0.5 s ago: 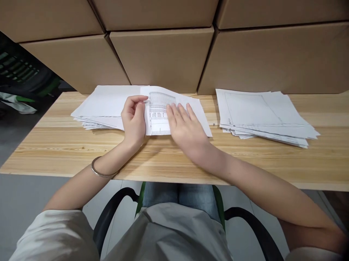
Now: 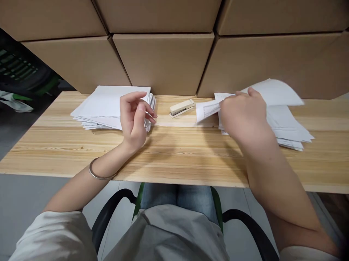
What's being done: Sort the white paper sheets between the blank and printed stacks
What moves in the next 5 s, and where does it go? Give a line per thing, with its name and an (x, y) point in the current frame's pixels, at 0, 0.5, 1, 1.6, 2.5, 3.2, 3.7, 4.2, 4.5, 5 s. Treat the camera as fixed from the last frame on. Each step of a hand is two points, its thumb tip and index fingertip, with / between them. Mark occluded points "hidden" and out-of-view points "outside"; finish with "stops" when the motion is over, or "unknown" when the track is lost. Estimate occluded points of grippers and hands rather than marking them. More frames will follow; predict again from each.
printed paper sheets: (250, 100) (244, 109) (252, 112) stops
pair of blank white sheets: (112, 102) (112, 102) (112, 102) (112, 102) (115, 101) (137, 110) (148, 108) (160, 101) (172, 105) (190, 86)
left hand: (143, 103)/(143, 97) (147, 105)/(152, 103) (146, 110)/(138, 98) (145, 115)/(141, 113) (134, 110)/(138, 118) (160, 127)/(160, 129) (156, 114)/(156, 117) unknown
right hand: (226, 109)/(222, 110) (227, 119)/(230, 106) (210, 121)/(213, 102) (195, 102)/(197, 104) (173, 117)/(173, 128) (163, 116)/(162, 125) (168, 120)/(178, 123) (182, 110)/(194, 120) (194, 112)/(206, 124) (234, 87)/(242, 96)

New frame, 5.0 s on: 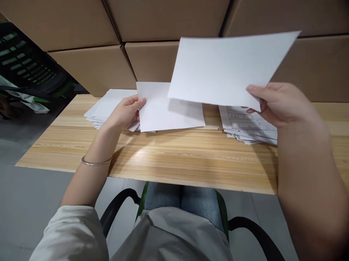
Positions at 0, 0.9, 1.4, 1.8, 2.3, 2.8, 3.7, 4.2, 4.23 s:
pair of blank white sheets: (196, 88) (191, 115) (192, 121) (195, 112) (194, 112) (196, 142) (200, 149) (201, 144) (201, 144)
left hand: (147, 99)/(148, 102) (163, 108)/(165, 108) (168, 113)/(167, 106) (170, 116)/(164, 110) (172, 115)/(171, 114) (175, 131)/(175, 132) (171, 130)/(174, 125) (175, 129)/(173, 114) (175, 129)/(174, 112)
right hand: (240, 90)/(249, 98) (210, 109)/(212, 102) (218, 110)/(223, 110) (214, 118)/(216, 115) (215, 111)/(215, 117) (218, 113)/(213, 114) (199, 127)/(204, 132) (203, 125)/(211, 131) (202, 125)/(211, 131)

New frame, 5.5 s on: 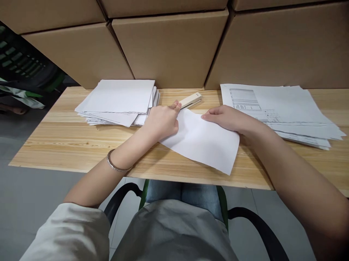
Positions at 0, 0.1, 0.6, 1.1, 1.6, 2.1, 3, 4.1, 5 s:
pair of blank white sheets: (202, 139) (202, 139) (202, 140) (211, 137) (199, 130) (214, 98) hidden (306, 101) (306, 101)
blank white sheet: (118, 96) (118, 96) (118, 96) (118, 96) (118, 96) (118, 96) (118, 96) (119, 96) (187, 138)
left hand: (172, 121)/(179, 104) (172, 121)/(179, 104) (170, 115)/(179, 100) (175, 108)/(174, 106) (177, 105)/(172, 109) (169, 96)/(162, 98) (164, 93)/(163, 99) (152, 110)/(150, 109) (152, 107)/(141, 100)
right hand: (201, 120)/(211, 124) (201, 120)/(211, 124) (201, 122)/(207, 125) (213, 116)/(212, 119) (194, 122)/(196, 99) (197, 121)/(182, 101) unknown

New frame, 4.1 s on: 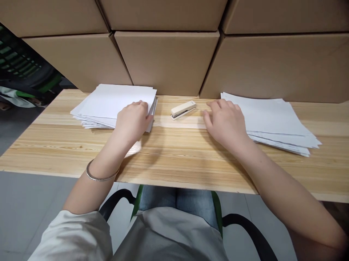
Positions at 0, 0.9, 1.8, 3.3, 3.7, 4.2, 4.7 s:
blank white sheet: (117, 101) (183, 143) (183, 143) (197, 102) (197, 109) (196, 108) (190, 118)
blank white sheet: hidden (113, 100) (114, 100) (198, 101) (197, 109) (196, 108) (190, 118)
left hand: (149, 115)/(147, 115) (150, 112)/(139, 105) (137, 111)/(140, 120) (166, 95)/(144, 68) (173, 116)/(168, 105) (169, 112)/(167, 111) (172, 114)/(170, 109)
right hand: (206, 111)/(206, 109) (201, 135)/(210, 136) (202, 134)/(213, 137) (225, 99)/(218, 104) (214, 114)/(210, 110) (214, 108)/(212, 97) (216, 106)/(213, 106)

